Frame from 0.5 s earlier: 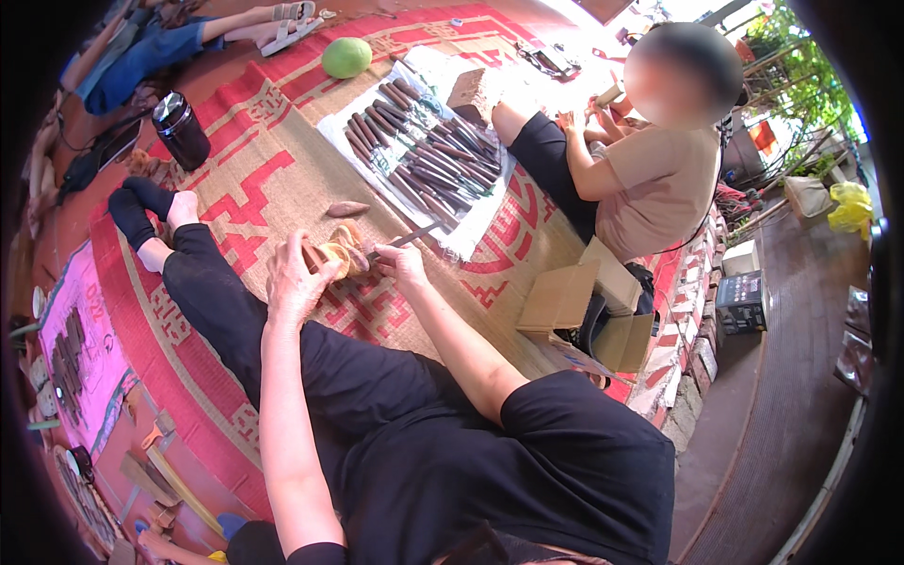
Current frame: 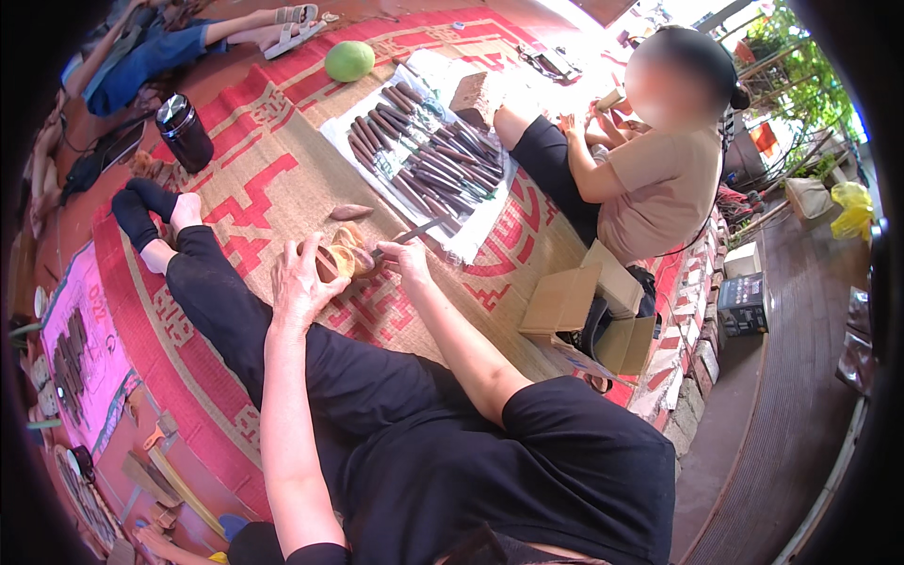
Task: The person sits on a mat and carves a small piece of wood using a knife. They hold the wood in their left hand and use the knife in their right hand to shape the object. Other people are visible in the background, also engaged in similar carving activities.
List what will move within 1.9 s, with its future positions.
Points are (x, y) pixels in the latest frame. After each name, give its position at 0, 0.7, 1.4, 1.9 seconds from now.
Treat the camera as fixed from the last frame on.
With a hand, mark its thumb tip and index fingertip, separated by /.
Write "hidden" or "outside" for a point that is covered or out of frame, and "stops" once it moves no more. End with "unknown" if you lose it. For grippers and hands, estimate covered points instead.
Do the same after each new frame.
long dark carving knife: (408, 236) (407, 239) (417, 223) (392, 228)
left hand: (339, 283)/(318, 233) (341, 291)/(320, 250) (337, 297)/(316, 257) (341, 300)/(319, 262)
right hand: (383, 243)/(389, 244) (390, 235)/(394, 237) (386, 235)/(389, 233) (367, 242)/(368, 240)

